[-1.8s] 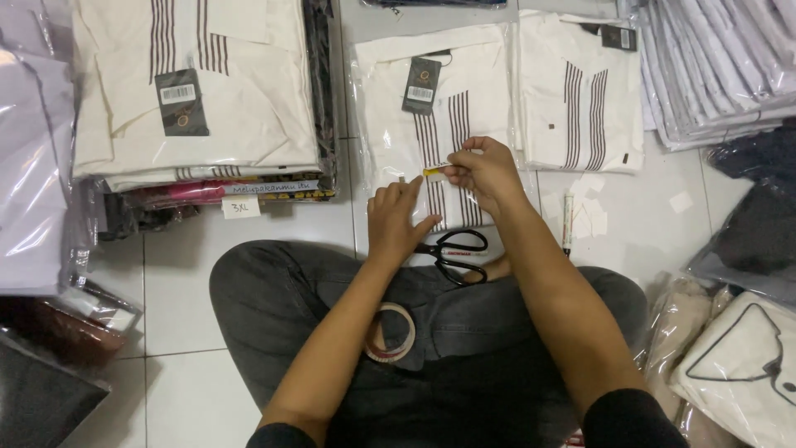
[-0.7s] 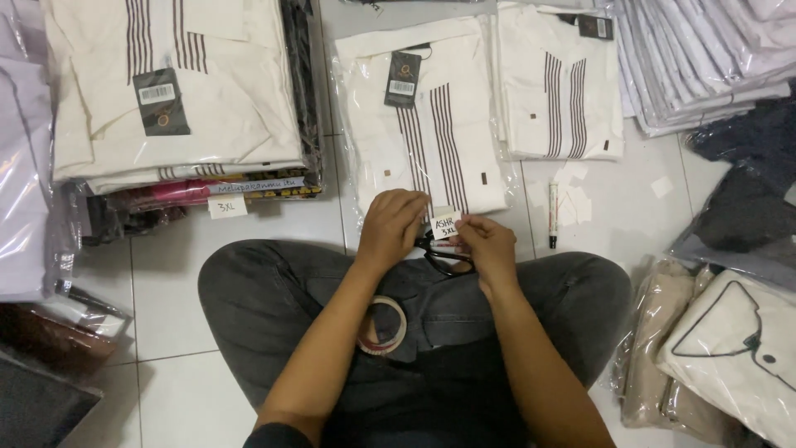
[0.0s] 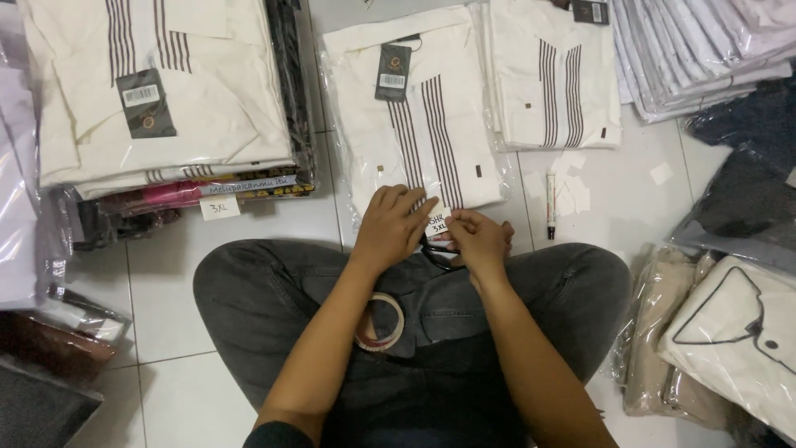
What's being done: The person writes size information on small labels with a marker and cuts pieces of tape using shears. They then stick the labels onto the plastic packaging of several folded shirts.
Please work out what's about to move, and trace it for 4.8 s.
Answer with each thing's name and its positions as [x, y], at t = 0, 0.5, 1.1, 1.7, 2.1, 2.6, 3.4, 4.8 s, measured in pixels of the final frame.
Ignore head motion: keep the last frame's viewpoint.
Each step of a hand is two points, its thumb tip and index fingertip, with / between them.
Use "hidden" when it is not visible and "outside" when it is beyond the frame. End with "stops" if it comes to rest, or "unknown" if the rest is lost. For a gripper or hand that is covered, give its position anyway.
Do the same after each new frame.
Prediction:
handwritten ASHR 3XL label: [437, 224] [439, 224] [439, 223] [427, 167] stops
stack of bagged white striped shirts: [413, 118] [413, 118] [413, 118] [411, 119] [414, 117] [418, 104] [418, 74] [416, 70]
left hand: [428, 214]/[436, 201] [431, 200]/[412, 165] [429, 197]/[391, 154] [355, 177]/[345, 195] [351, 166]/[356, 185] [371, 174]/[354, 182] [341, 158]/[362, 168] [369, 301]/[369, 300]
right hand: [446, 222]/[449, 215] [440, 197]/[482, 205] [448, 197]/[483, 203] [497, 141]/[499, 156] [498, 147]/[499, 166] [497, 143]/[496, 157] [510, 146]/[468, 159] [395, 322]/[392, 290]

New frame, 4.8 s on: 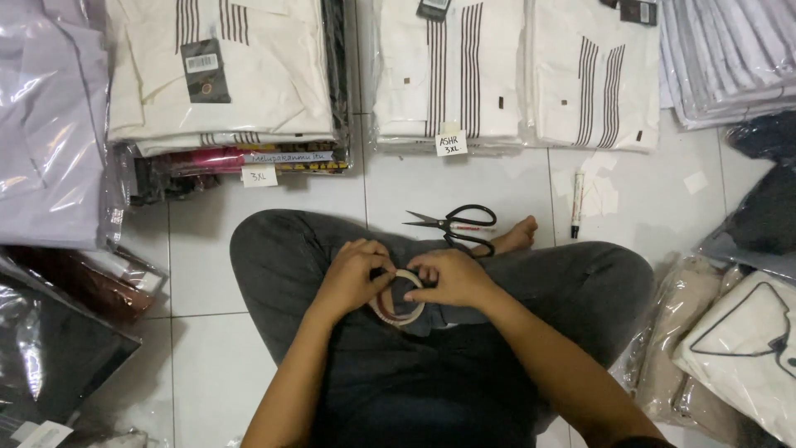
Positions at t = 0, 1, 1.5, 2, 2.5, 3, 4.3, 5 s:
roll of tape: [398, 296] [435, 286] stops
white marker with black cap: [577, 204] [577, 204] [580, 217] [565, 197] [561, 195] [560, 193] [527, 176] [581, 163]
left hand: [390, 276]/[390, 275] [395, 252]/[397, 252] [390, 248]/[387, 247] [394, 250]/[390, 250] [393, 255]/[388, 245] [396, 255]/[389, 249] [432, 222]/[425, 217] [433, 230]/[432, 226]
right hand: [412, 299]/[412, 270] [605, 186]/[607, 185] [575, 218]/[583, 215] [553, 218]/[562, 189] [553, 218]/[557, 188] [551, 213]/[554, 193] [510, 179]/[504, 178] [606, 128]/[598, 137]

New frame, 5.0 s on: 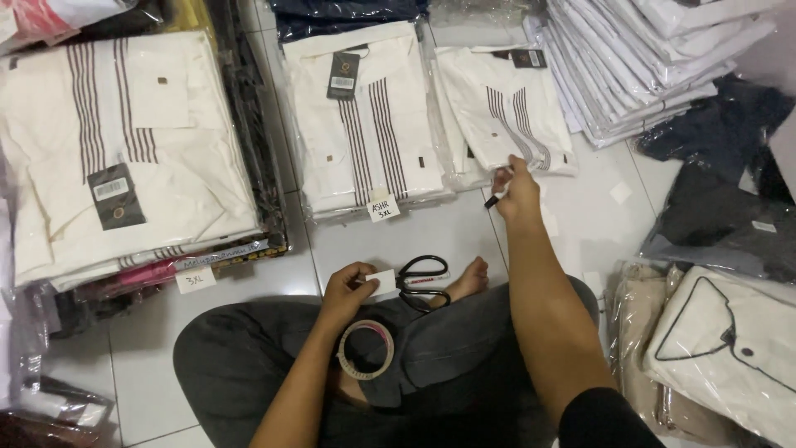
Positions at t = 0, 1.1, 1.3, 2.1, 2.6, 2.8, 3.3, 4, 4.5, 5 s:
bagged white striped shirt: [505, 109] [427, 290] [427, 285] [462, 315] [581, 176] [562, 82] [499, 107] [493, 114] stops
white marker with black cap: [500, 190] [490, 410] [509, 406] [591, 391] [691, 236] [567, 144] [509, 200] [423, 248] [403, 263] [405, 259]
small blank white label: [382, 283] hidden hidden hidden [422, 273] [422, 271] [421, 272] [405, 264] [383, 281] [386, 276]
left hand: [378, 283]/[375, 279] [402, 263]/[421, 258] [392, 280]/[405, 275] [413, 275]/[421, 263] [416, 276]/[426, 271] [418, 271]/[422, 274] [420, 270]/[418, 275] [398, 267]/[396, 262] [369, 283]/[371, 276] [372, 285]/[375, 278]
right hand: [513, 156]/[510, 164] [457, 424]/[453, 396] unknown

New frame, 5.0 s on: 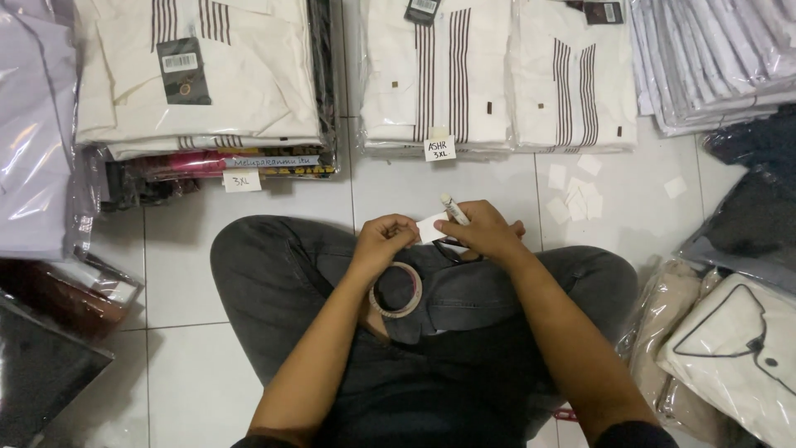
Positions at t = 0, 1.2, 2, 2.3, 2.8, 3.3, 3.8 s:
stack of bagged white striped shirts: [437, 62] [437, 62] [437, 62] [437, 62] [435, 61] [428, 102] [422, 123]
white marker with black cap: [455, 213] [660, 320] [666, 354] [647, 344] [667, 334] [683, 328] [554, 193]
small blank white label: [432, 228] [604, 316] [587, 318] [591, 318] [594, 316] [606, 306] hidden
left hand: [413, 234]/[418, 227] [585, 315]/[580, 310] [392, 166]/[378, 157] [391, 173]/[395, 169] [392, 169]/[388, 165] [400, 210]/[399, 202] [410, 254]/[410, 242]
right hand: [439, 227]/[449, 233] [688, 313]/[648, 298] [620, 336]/[632, 309] [594, 315]/[631, 310] [608, 316]/[666, 304] [625, 308]/[684, 296] [506, 187]/[534, 159]

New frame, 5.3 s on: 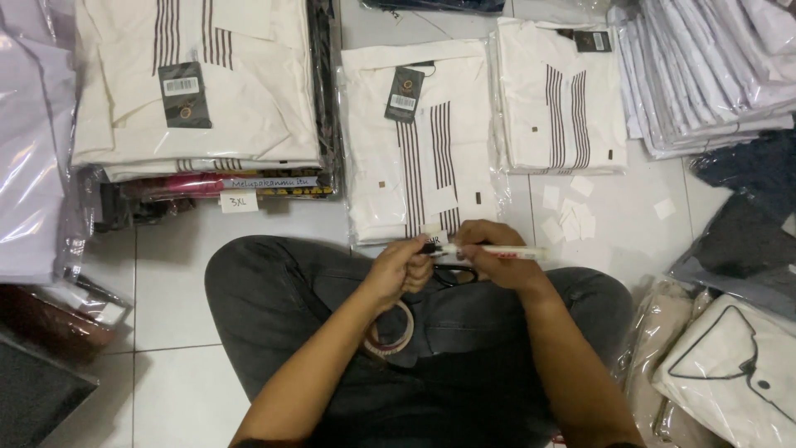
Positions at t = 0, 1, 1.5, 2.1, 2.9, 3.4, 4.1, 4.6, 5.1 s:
white marker with black cap: [488, 251] [457, 246] [471, 236] [492, 202] [479, 201] [473, 203] [508, 180] [433, 250] [511, 228]
small blank white label: [438, 202] [438, 202] [438, 202] [430, 206] [424, 213] [423, 216] [428, 208] [437, 204] [437, 204]
left hand: [421, 233]/[405, 263] [452, 234]/[458, 225] [458, 226]/[463, 207] [422, 219]/[420, 199] [423, 223]/[413, 202] [422, 223]/[413, 203] [421, 219]/[411, 196] [415, 230]/[400, 231] [420, 225]/[420, 215]
right hand: [463, 243]/[468, 249] [449, 251]/[465, 258] [461, 245]/[465, 260] [447, 200]/[448, 190] [435, 205]/[440, 204] [430, 208]/[437, 209] [468, 204]/[469, 211] [446, 253]/[466, 263] [464, 221]/[474, 223]

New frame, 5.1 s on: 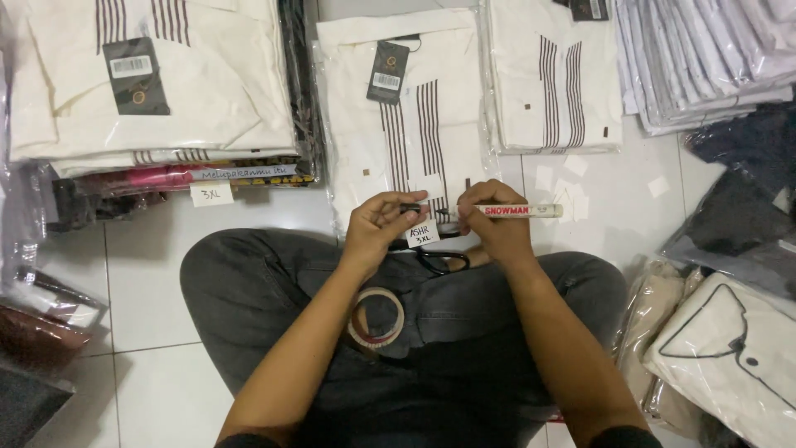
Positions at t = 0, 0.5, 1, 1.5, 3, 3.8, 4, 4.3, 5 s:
white marker with black cap: [510, 212] [487, 211] [481, 200] [531, 204] [464, 247] [505, 229] [514, 228] [528, 209] [441, 231]
left hand: [412, 210]/[411, 198] [427, 228]/[427, 215] [456, 233]/[446, 227] [445, 230]/[442, 226] [420, 220]/[423, 221] [455, 245]/[452, 253] [459, 244]/[453, 270] [441, 211]/[447, 204] [466, 222]/[474, 215]
right hand: [460, 204]/[470, 206] [440, 212]/[448, 214] [448, 208]/[457, 222] [552, 202]/[542, 210] [480, 256]/[483, 245] [566, 215]/[526, 211] [587, 216]/[542, 212] [548, 205]/[524, 188] [479, 235]/[451, 243]

